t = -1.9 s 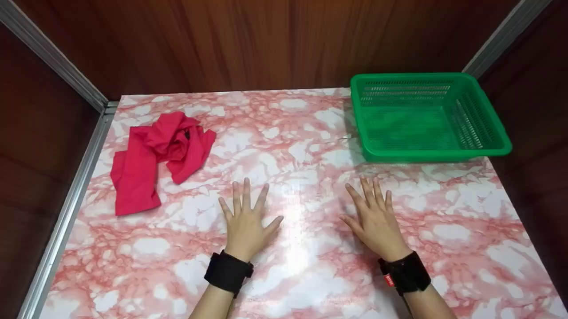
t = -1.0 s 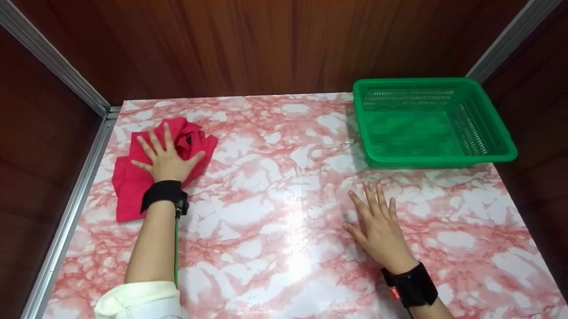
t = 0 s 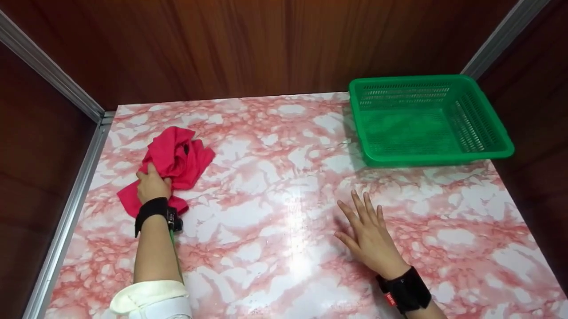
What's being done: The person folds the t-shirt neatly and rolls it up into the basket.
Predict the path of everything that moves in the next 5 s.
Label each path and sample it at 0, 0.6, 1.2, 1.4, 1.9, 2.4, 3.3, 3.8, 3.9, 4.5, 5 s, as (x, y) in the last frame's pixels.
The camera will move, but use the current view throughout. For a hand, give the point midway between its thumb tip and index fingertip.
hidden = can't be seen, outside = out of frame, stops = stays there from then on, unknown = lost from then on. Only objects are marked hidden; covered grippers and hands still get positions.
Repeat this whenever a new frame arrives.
red t-shirt: (172, 168) (197, 160) (259, 171) (280, 182) (294, 219) (289, 219) (284, 204) (268, 207) (266, 208) stops
left hand: (164, 169) (178, 158) (240, 166) (260, 177) (266, 203) (252, 203) (248, 202) (206, 185) (197, 182) (161, 173) (167, 181)
right hand: (342, 215) (345, 217) (347, 221) (345, 223) (340, 216) (323, 194) (325, 183) (335, 167) (340, 164) (362, 156) (364, 162)

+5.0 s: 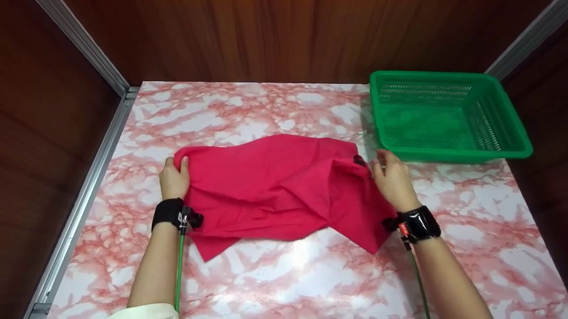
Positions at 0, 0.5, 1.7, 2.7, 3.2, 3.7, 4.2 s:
red t-shirt: (282, 189) (281, 189) (284, 175) (285, 189) (286, 197) (287, 198) (291, 186)
left hand: (186, 155) (191, 160) (192, 128) (202, 138) (198, 150) (211, 149) (200, 134)
right hand: (380, 151) (361, 148) (371, 114) (360, 155) (357, 157) (355, 162) (371, 128)

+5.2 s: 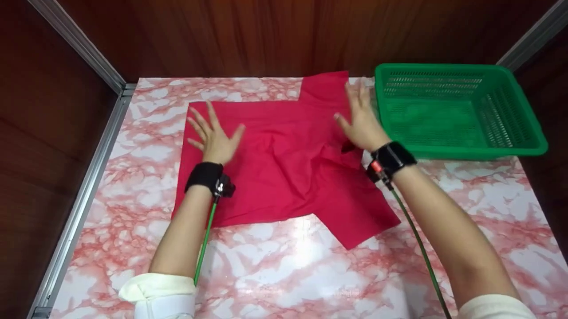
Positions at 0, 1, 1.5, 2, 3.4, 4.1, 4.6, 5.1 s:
red t-shirt: hidden (285, 150) (286, 148) (286, 149) (288, 149) (290, 156) (291, 165) (292, 167)

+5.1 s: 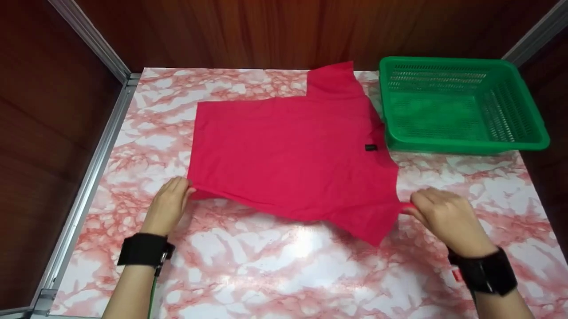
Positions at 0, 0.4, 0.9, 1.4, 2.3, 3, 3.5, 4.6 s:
red t-shirt: (295, 156) (294, 146) (294, 140) (290, 142) (291, 145) (292, 161) (292, 170) (292, 183)
left hand: (197, 187) (199, 162) (200, 148) (242, 147) (257, 152) (258, 170) unknown
right hand: (417, 207) (405, 152) (394, 105) (355, 131) (339, 152) unknown

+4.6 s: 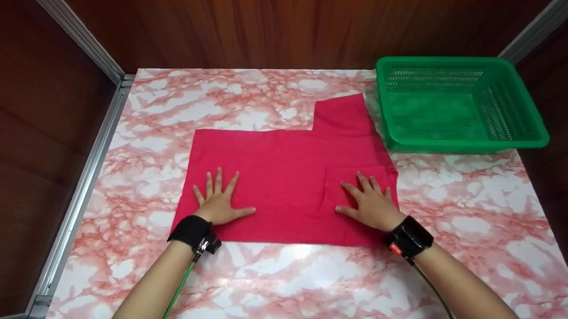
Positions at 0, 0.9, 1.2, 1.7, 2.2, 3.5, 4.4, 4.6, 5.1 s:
red t-shirt: (289, 183) (287, 185) (287, 185) (287, 186) (287, 186) (292, 183) (289, 199) stops
left hand: (252, 187) (224, 129) (221, 128) (221, 128) (221, 128) (209, 134) (238, 190) (265, 202) (274, 198)
right hand: (343, 190) (350, 112) (352, 107) (350, 107) (352, 113) (371, 108) (373, 210) (359, 212) (331, 203)

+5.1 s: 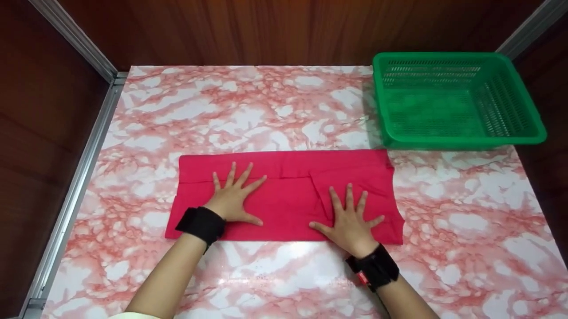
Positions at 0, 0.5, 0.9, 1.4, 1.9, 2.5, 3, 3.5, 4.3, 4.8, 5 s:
red t-shirt: (286, 196) (280, 187) (280, 181) (279, 172) (276, 163) (277, 154) stops
right hand: (327, 202) (319, 193) (318, 185) (318, 169) (319, 158) (319, 145) (318, 145) (292, 153) (291, 154) (293, 151) (295, 150)

